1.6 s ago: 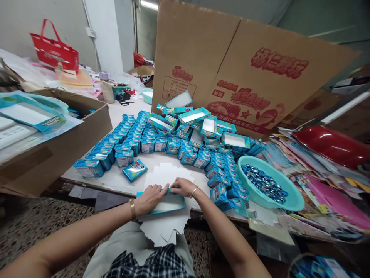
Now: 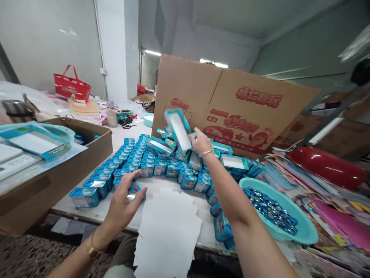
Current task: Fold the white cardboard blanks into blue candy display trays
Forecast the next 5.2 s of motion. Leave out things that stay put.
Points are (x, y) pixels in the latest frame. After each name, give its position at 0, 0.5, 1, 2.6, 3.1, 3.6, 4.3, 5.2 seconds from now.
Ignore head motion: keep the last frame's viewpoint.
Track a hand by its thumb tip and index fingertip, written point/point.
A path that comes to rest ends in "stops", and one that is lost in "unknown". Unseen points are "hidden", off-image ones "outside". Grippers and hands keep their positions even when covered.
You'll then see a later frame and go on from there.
blue and white cardboard tray: (179, 130) (188, 132) stops
white blank folded into blue tray: (167, 232) (170, 220) (172, 209) (165, 234) (164, 237) (155, 239) (153, 232) (173, 228)
left hand: (144, 190)/(141, 173) (152, 231)/(148, 213) (153, 199)/(152, 184) (163, 190)/(165, 185) (164, 189)/(166, 187) (161, 213)/(169, 200) (156, 221)/(154, 218) (163, 195)/(162, 184)
right hand: (190, 137)/(193, 131) (190, 223)/(199, 213) (196, 198)/(195, 197) (171, 192)/(172, 196) unknown

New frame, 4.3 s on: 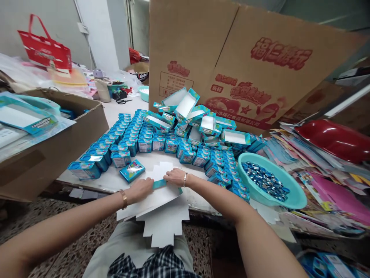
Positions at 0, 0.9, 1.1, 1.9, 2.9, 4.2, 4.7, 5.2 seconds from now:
white blank folded into blue tray: (151, 198) (170, 193) (170, 191) (167, 203) (162, 204) (161, 190) (160, 192) (221, 99)
left hand: (154, 189)/(153, 187) (159, 167)/(158, 157) (157, 175)/(153, 163) (161, 170)/(164, 170) (162, 174)/(161, 169) (164, 186)/(166, 176) (150, 187)/(153, 190) (156, 186)/(151, 172)
right hand: (167, 181)/(167, 178) (172, 180)/(166, 165) (175, 179)/(173, 165) (167, 175)/(168, 176) (167, 177)/(166, 177) (170, 184)/(169, 179) (169, 184)/(168, 183) (223, 131)/(221, 128)

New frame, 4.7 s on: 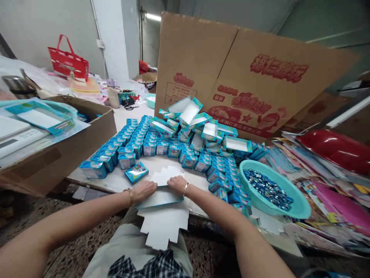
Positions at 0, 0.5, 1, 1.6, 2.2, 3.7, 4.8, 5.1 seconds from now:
white blank folded into blue tray: (161, 197) (218, 111) (223, 125) stops
white blank folded into blue tray: (164, 222) (164, 222) (165, 204) (167, 205) (166, 209) (158, 193) (170, 192) (168, 199)
left hand: (152, 192)/(154, 194) (157, 190)/(153, 176) (156, 197)/(150, 182) (159, 172)/(163, 163) (163, 164)/(165, 164) (164, 187)/(168, 177) (162, 176)/(156, 166) (165, 179)/(164, 171)
right hand: (169, 189)/(169, 189) (221, 139)/(220, 136) (184, 189)/(189, 184) (189, 184)/(189, 171) (179, 172)/(178, 169) (171, 181)/(172, 178) (174, 180)/(173, 165) (174, 171)/(172, 175)

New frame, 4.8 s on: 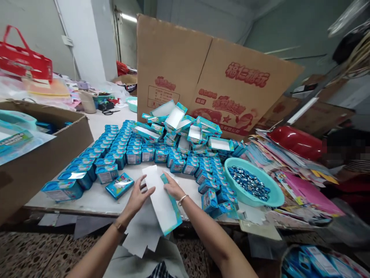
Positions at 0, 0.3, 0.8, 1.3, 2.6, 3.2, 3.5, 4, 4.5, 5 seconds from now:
white blank folded into blue tray: (161, 201) (158, 209) (157, 210) (156, 215) (158, 219) (149, 208) (152, 208) (152, 206) (196, 116) (196, 116)
white blank folded into blue tray: (143, 232) (143, 232) (143, 232) (143, 232) (143, 232) (143, 232) (143, 232) (143, 232) (143, 232) (158, 204)
left hand: (151, 184)/(144, 174) (155, 186)/(153, 178) (156, 184)/(150, 176) (150, 186)/(151, 181) (156, 188)/(157, 183) (147, 199)/(154, 190) (146, 206)/(146, 201) (140, 199)/(144, 193) (142, 205)/(134, 191) (144, 205)/(136, 190)
right hand: (165, 186)/(163, 171) (164, 177)/(162, 180) (166, 176)/(163, 184) (160, 186)/(157, 186) unknown

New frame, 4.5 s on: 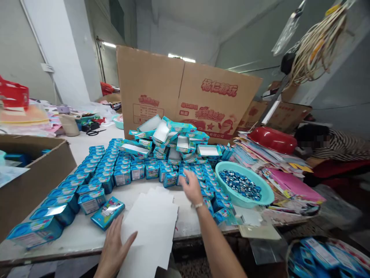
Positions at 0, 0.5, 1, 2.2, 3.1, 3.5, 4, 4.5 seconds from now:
white blank folded into blue tray: (149, 232) (149, 234) (148, 236) (147, 250) (140, 247) (143, 245) (147, 233) (154, 224)
left hand: (133, 232)/(124, 216) (135, 232)/(126, 215) (127, 202)/(141, 195) (141, 194)/(146, 190) (143, 224)/(149, 209) (150, 229)/(150, 214) (139, 222)/(143, 223) (143, 213)/(138, 200)
right hand: (181, 177)/(183, 170) (171, 206)/(176, 196) (173, 199)/(164, 194) (151, 202)/(151, 198) (167, 213)/(167, 209) (156, 216)/(156, 210) (156, 219)/(152, 216) (157, 200)/(153, 193)

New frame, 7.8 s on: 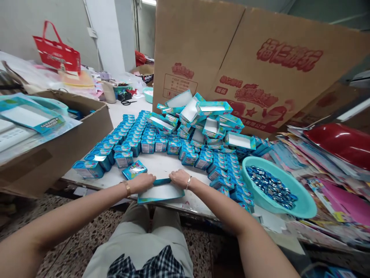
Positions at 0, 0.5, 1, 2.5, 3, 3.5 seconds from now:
white blank folded into blue tray: (161, 191) (160, 192) (163, 188) (154, 184) stops
left hand: (153, 185)/(154, 182) (150, 184)/(154, 184) (148, 183)/(153, 182) (157, 213)/(160, 206) (158, 225)/(156, 216) (154, 247)/(150, 227)
right hand: (171, 181)/(172, 179) (171, 182)/(172, 179) (146, 205)/(148, 203) (165, 214)/(151, 209) (169, 217)/(154, 218) (170, 226)/(154, 231)

